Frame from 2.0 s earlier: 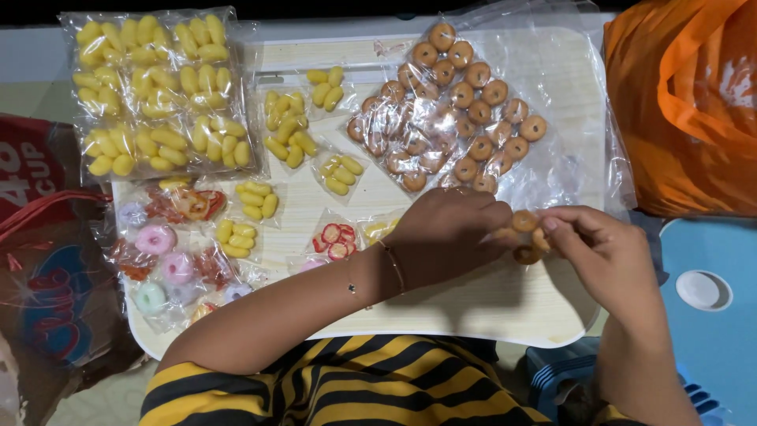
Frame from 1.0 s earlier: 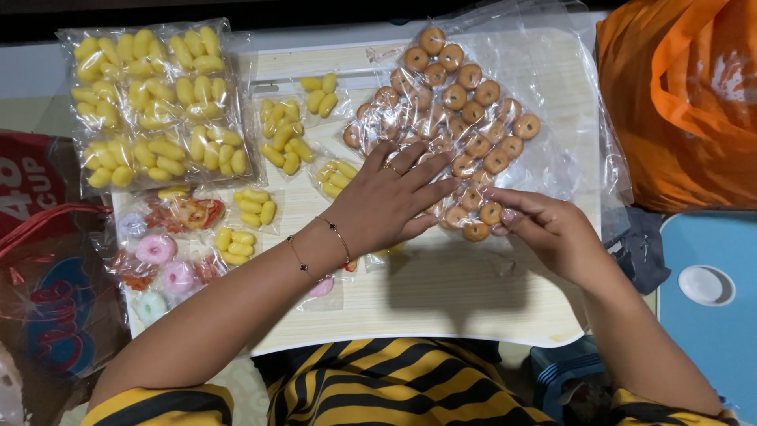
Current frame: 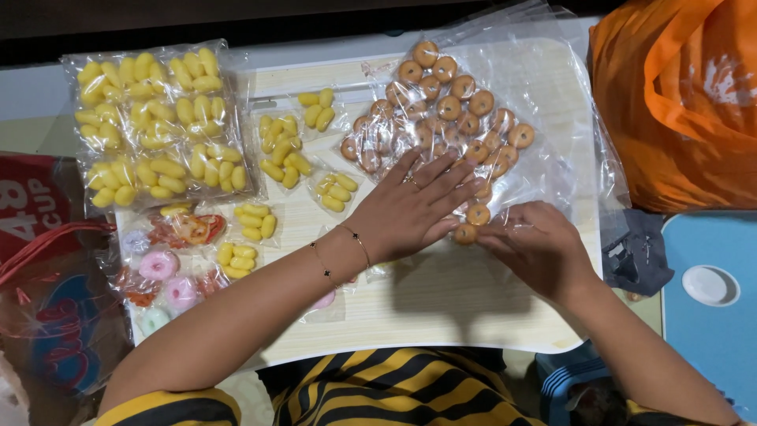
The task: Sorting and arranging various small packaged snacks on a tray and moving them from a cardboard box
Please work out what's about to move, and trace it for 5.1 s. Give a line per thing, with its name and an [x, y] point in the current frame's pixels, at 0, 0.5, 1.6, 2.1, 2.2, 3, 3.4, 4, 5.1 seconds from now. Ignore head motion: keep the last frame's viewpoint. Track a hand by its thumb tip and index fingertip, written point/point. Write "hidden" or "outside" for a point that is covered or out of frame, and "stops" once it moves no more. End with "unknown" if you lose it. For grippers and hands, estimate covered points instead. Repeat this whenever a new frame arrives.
small packet of brown mini donuts: [468, 220] [466, 223] [457, 213] [453, 218] stops
left hand: [457, 226]/[478, 182] [455, 225]/[482, 183] [457, 219]/[483, 177] [480, 202]/[497, 148] [479, 204]/[495, 150] [476, 209]/[492, 156] [473, 206]/[493, 161] [476, 210]/[495, 164] [477, 211]/[495, 163]
right hand: [482, 242]/[483, 232] [474, 245]/[477, 236] [471, 242]/[463, 221] [477, 222]/[503, 167] [474, 221]/[499, 169] [473, 214]/[503, 158] [474, 216]/[496, 169] [488, 219]/[496, 177] [489, 218]/[498, 176]

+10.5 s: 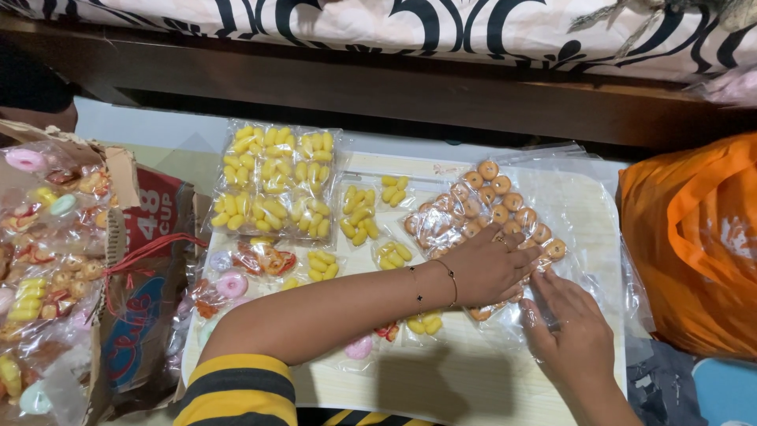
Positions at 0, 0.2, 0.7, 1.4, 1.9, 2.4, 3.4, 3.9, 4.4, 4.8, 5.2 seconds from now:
right hand: [528, 307]/[537, 272] [527, 306]/[536, 274] [526, 307]/[535, 273] [527, 306]/[535, 272] [528, 307]/[536, 272] [527, 306]/[536, 273] [527, 303]/[543, 276] [517, 312]/[516, 295] [508, 318]/[508, 307] [507, 318]/[501, 306] [526, 308]/[522, 289]

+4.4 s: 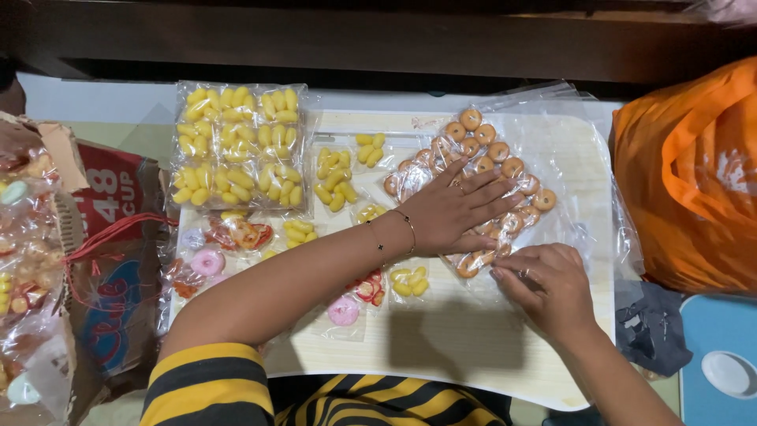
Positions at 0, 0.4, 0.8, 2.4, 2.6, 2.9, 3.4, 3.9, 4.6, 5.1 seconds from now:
left hand: [495, 246]/[518, 198] [498, 252]/[521, 202] [498, 237]/[527, 209] [368, 313]/[375, 281] [350, 314]/[356, 283] [339, 315]/[335, 281] [336, 299]/[339, 276] [348, 288]/[358, 272] [358, 288]/[368, 272] [354, 284]/[368, 270]
right hand: [496, 272]/[495, 261] [494, 272]/[488, 260] [512, 260]/[509, 242] unknown

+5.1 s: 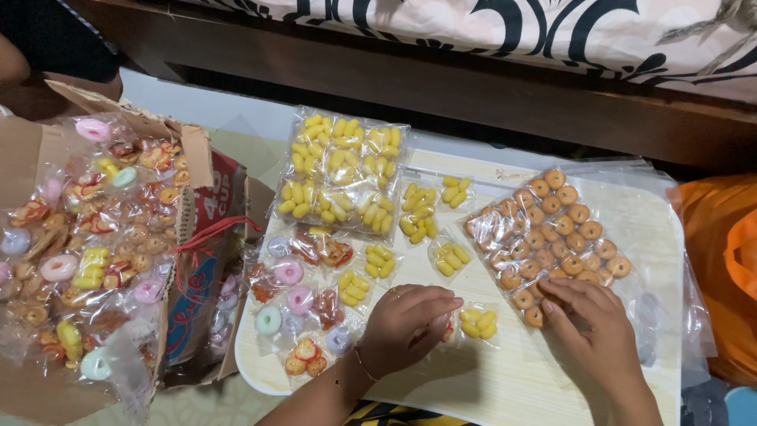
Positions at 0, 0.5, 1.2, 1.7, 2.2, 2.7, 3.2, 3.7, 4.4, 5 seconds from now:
large clear bag of brown mini donuts: [555, 253] [555, 253] [555, 253] [555, 253] [553, 255] [548, 250] [537, 243] stops
left hand: [443, 316]/[458, 305] [444, 317]/[458, 306] [443, 318]/[457, 307] [450, 324]/[466, 313] [531, 353]/[533, 367] [505, 339]/[503, 351] [555, 313]/[568, 262] [552, 317]/[567, 278] [543, 327]/[572, 288] [539, 289]/[567, 263]
right hand: [548, 308]/[542, 284] [547, 309]/[542, 285] [546, 309]/[542, 284] [600, 315]/[599, 291] [680, 292]/[680, 274] [639, 317]/[633, 298] [584, 298]/[587, 283] [594, 285]/[584, 269] [593, 283]/[585, 268] [581, 292]/[580, 271]

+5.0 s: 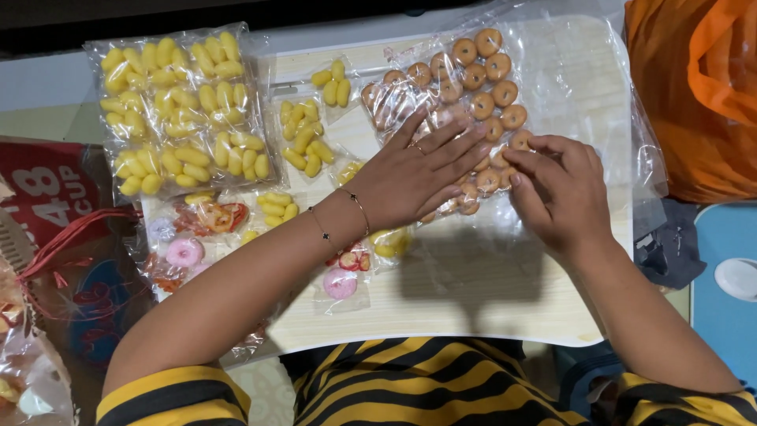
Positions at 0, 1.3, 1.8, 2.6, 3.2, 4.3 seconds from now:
left hand: [464, 189]/[491, 148] [496, 209]/[528, 168] [420, 282]/[418, 272] [419, 273]/[417, 281] [412, 257]/[421, 247] [404, 163]/[393, 144]
right hand: [514, 176]/[510, 151] [533, 166]/[525, 141] [569, 186]/[571, 171] [560, 235]/[542, 216] [561, 224]/[558, 220] [540, 151]/[553, 148]

